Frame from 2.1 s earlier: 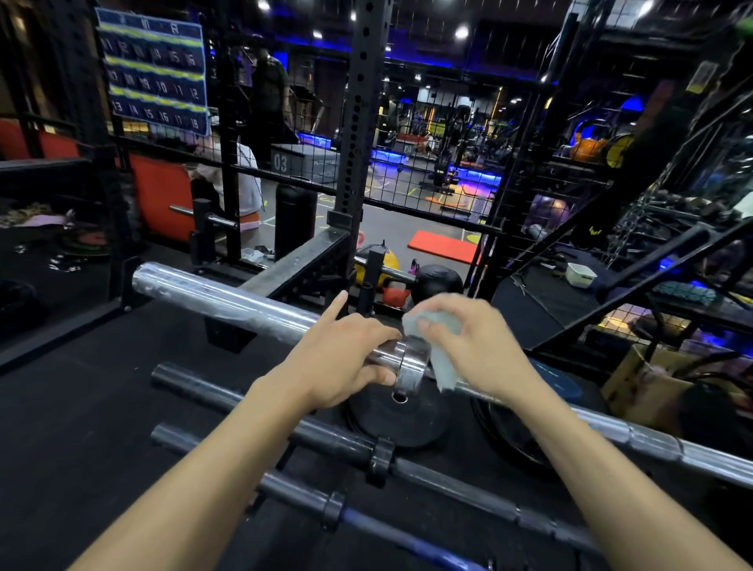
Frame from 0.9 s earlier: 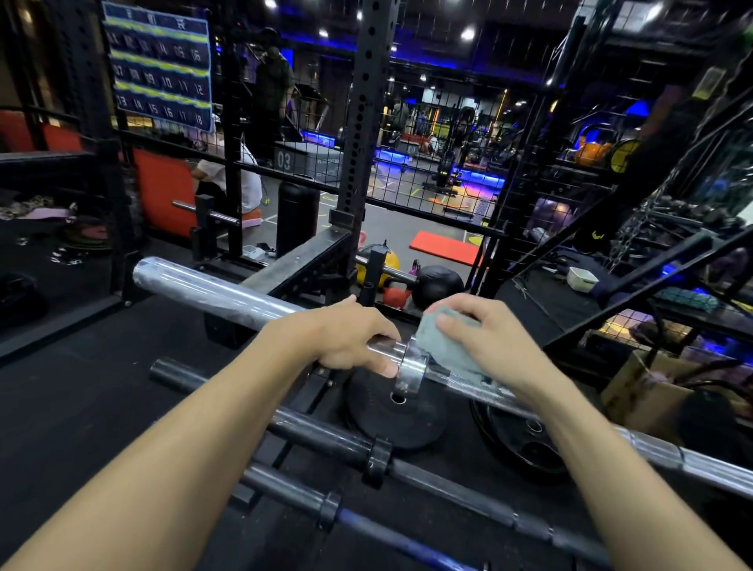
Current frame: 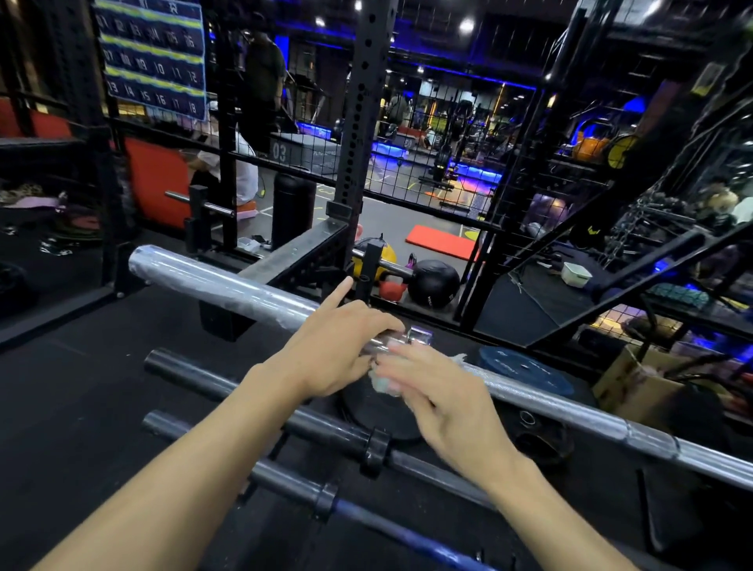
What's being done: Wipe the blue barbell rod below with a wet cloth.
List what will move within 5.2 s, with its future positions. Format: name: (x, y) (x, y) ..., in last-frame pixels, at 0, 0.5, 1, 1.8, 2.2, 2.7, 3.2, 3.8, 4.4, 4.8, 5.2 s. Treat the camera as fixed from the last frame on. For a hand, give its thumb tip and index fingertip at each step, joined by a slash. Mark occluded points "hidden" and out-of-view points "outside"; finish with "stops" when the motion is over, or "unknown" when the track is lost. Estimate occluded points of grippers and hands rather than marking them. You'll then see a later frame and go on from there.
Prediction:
pale blue-green cloth: (391, 374) (420, 335) (415, 338) (399, 341) (446, 324) (409, 332) (403, 347) (400, 350) (420, 316) (433, 331) (461, 373)
left hand: (375, 352)/(402, 325) (399, 353)/(405, 322) (394, 354)/(404, 338) (393, 353)/(397, 352) (402, 352)/(400, 337) (398, 347)/(400, 326) (394, 351)/(395, 334) (396, 356)/(386, 341) (388, 381)/(396, 339) (385, 382)/(395, 335) (407, 351)/(411, 319)
right hand: (394, 377)/(377, 365) (437, 322)/(420, 321) (430, 341)/(420, 326) (403, 347)/(392, 326) (444, 302)/(429, 296) (415, 335)/(398, 311) (411, 350)/(395, 353) (401, 352)/(390, 321) (422, 315)/(411, 319) (433, 323)/(440, 334) (455, 339)/(447, 326)

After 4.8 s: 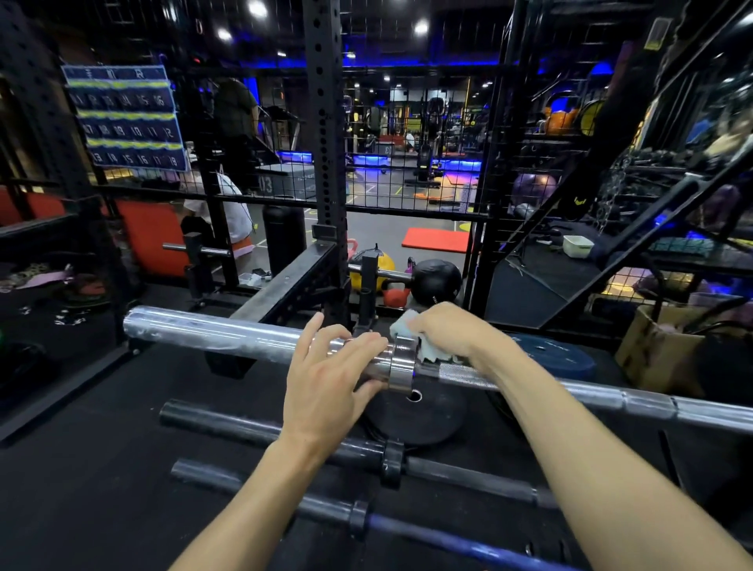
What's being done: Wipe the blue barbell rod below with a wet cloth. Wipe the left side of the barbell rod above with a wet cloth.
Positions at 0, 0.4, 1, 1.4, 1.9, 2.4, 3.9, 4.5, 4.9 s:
pale blue-green cloth: (419, 334) (439, 372) (453, 478) (550, 518) outside (613, 545) (457, 515) (376, 502) (358, 464)
left hand: (382, 392)/(381, 346) (385, 360)/(385, 330) (420, 428)/(424, 429) (502, 526)/(496, 519) (647, 564)/(637, 554) (610, 450)/(557, 459) (401, 461)/(402, 411) (363, 443)/(379, 450) (367, 444)/(353, 402)
right hand: (418, 327)/(426, 336) (428, 341)/(419, 330) (494, 410)/(466, 392) (566, 468)/(537, 421) (646, 547)/(597, 482) (656, 565)/(613, 545) (442, 428)/(428, 437) (401, 464)/(391, 427) (388, 456)/(382, 411)

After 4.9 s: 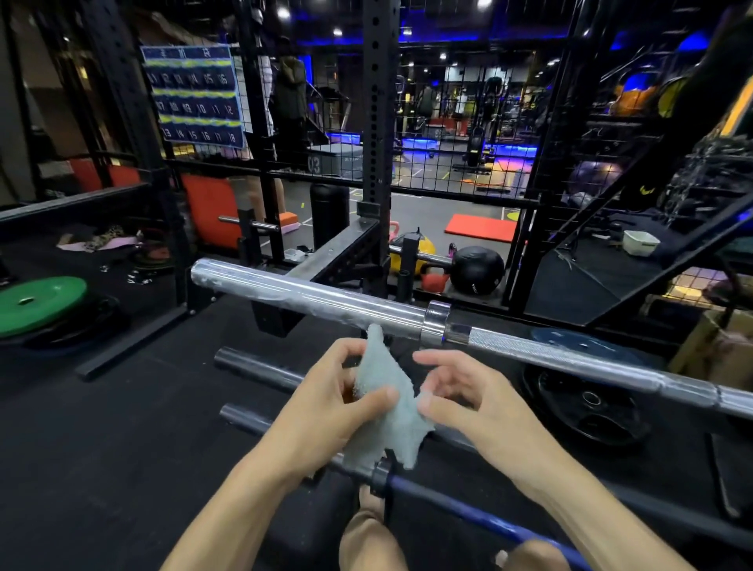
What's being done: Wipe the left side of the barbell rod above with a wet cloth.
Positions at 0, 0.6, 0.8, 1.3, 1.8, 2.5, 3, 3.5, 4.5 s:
pale blue-green cloth: (386, 406) (415, 404) (408, 442) (338, 287) (388, 308) (387, 309) (340, 302) (384, 308) (331, 297)
left hand: (395, 389)/(385, 353) (400, 409)/(410, 317) (396, 419)/(420, 404) (342, 247)/(343, 260) (426, 330)/(430, 305) (412, 341)/(416, 310) (377, 316)/(374, 286) (401, 335)/(405, 304) (367, 315)/(363, 285)
right hand: (414, 403)/(412, 364) (431, 375)/(407, 369) (421, 404)/(417, 383) (475, 292)/(476, 286) (432, 337)/(430, 303) (430, 328)/(428, 306) (430, 309)/(446, 328) (431, 291)/(438, 328) (420, 317)/(428, 319)

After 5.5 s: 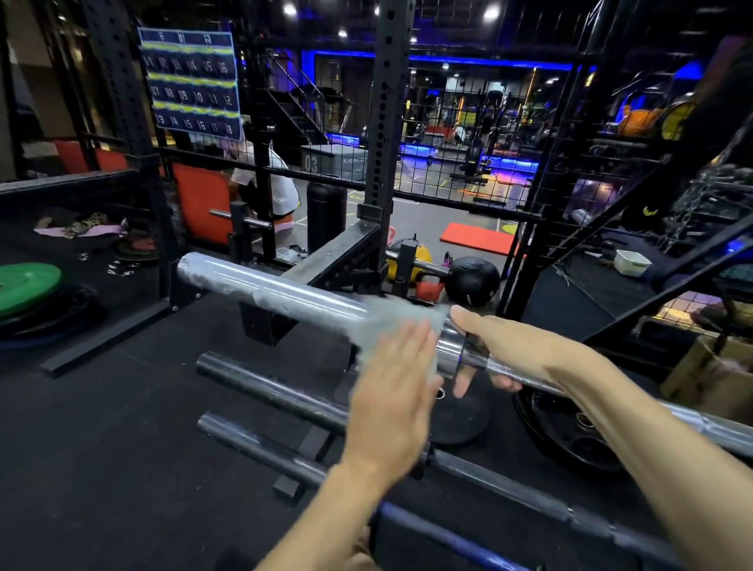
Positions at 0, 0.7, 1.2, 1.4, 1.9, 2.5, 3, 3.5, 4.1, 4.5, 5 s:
pale blue-green cloth: (394, 326) (388, 328) (386, 322) (409, 326) (332, 302) (424, 337) (426, 339) (419, 337) (412, 348) (394, 344) (402, 335)
left hand: (422, 363)/(418, 322) (413, 364)/(413, 324) (395, 360)/(404, 326) (426, 365)/(428, 325) (352, 333)/(356, 300) (419, 340)/(429, 307) (413, 333)/(422, 310) (406, 330)/(419, 312) (402, 358)/(424, 331) (381, 346)/(393, 314) (410, 345)/(417, 320)
right hand: (452, 305)/(441, 346) (436, 349)/(436, 317) (444, 310)/(435, 334) (447, 309)/(442, 337) (448, 308)/(439, 331) (445, 316)/(444, 325) (434, 335)/(446, 339) (441, 322)/(448, 343) (441, 310)/(444, 341) (449, 304)/(440, 322) (457, 312)/(465, 379)

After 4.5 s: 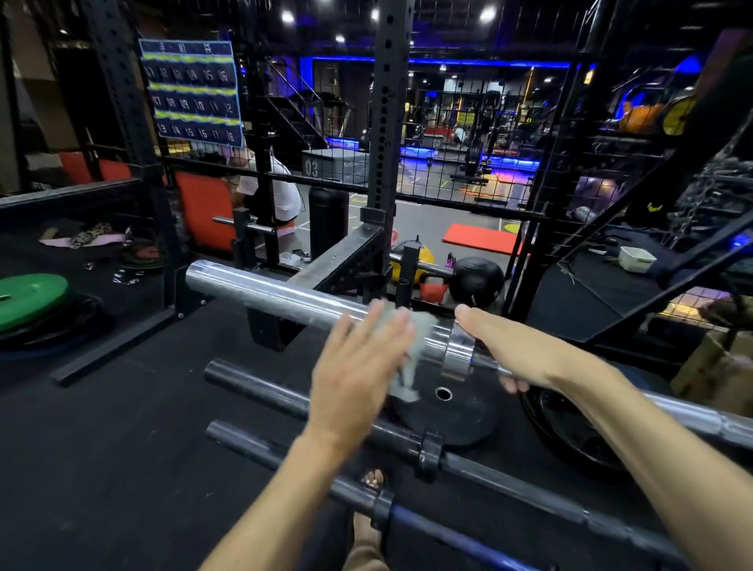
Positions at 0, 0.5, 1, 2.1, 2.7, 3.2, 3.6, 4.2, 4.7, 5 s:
pale blue-green cloth: (405, 347) (413, 339) (434, 348) (432, 352) (467, 325) (463, 354) (357, 338) (396, 343) (383, 338) (385, 339)
left hand: (392, 350)/(403, 317) (422, 349)/(428, 323) (428, 317)/(436, 305) (419, 328)/(434, 313) (458, 312)/(472, 300) (461, 323)/(467, 306) (348, 326)/(356, 323) (418, 299)/(390, 309) (411, 298)/(426, 287) (399, 288)/(409, 283)
right hand: (459, 306)/(450, 324) (467, 314)/(477, 381) (470, 296)/(453, 336) (473, 303)/(449, 314) (475, 298)/(449, 317) (473, 310)/(446, 326) (451, 335)/(443, 319) (455, 333)/(444, 321) stops

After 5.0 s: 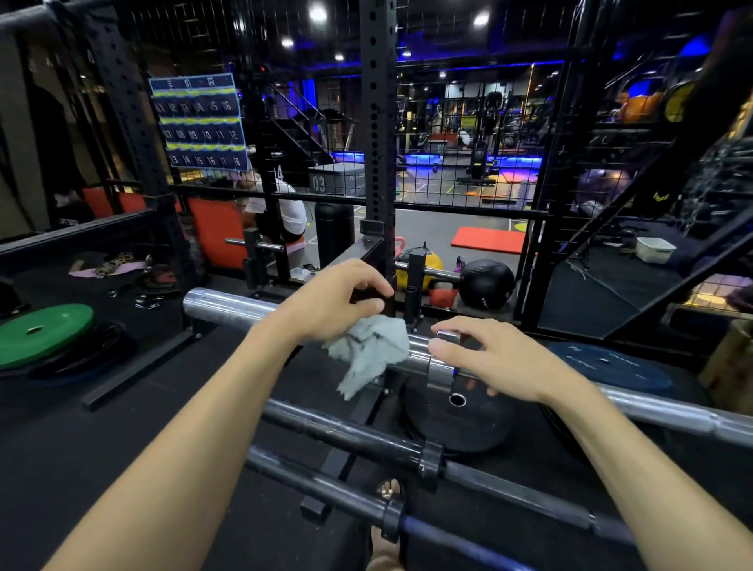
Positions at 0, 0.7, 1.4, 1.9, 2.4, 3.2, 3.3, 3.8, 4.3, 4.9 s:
pale blue-green cloth: (371, 350) (378, 340) (375, 334) (296, 330) (260, 314) (317, 322) (350, 331) (420, 366) (388, 340) (393, 344)
chrome barbell: (476, 369) (469, 369) (441, 355) (459, 364) (456, 361) (465, 363) (465, 364) (471, 367) stops
left hand: (381, 300)/(391, 294) (366, 348)/(380, 318) (397, 361)/(407, 325) (294, 322)/(306, 300) (264, 312)/(279, 296) (313, 309)/(330, 316) (343, 315)/(355, 318) (420, 345)/(428, 332) (384, 306)/(382, 323) (395, 311)/(390, 341)
right hand: (432, 342)/(426, 330) (440, 330)/(437, 344) (411, 310)/(417, 326) (397, 292)/(405, 334) (386, 296)/(392, 354) (436, 318)/(440, 343) (445, 322)/(440, 335) (444, 316)/(441, 342) (454, 317)/(446, 331) (439, 306)/(436, 340)

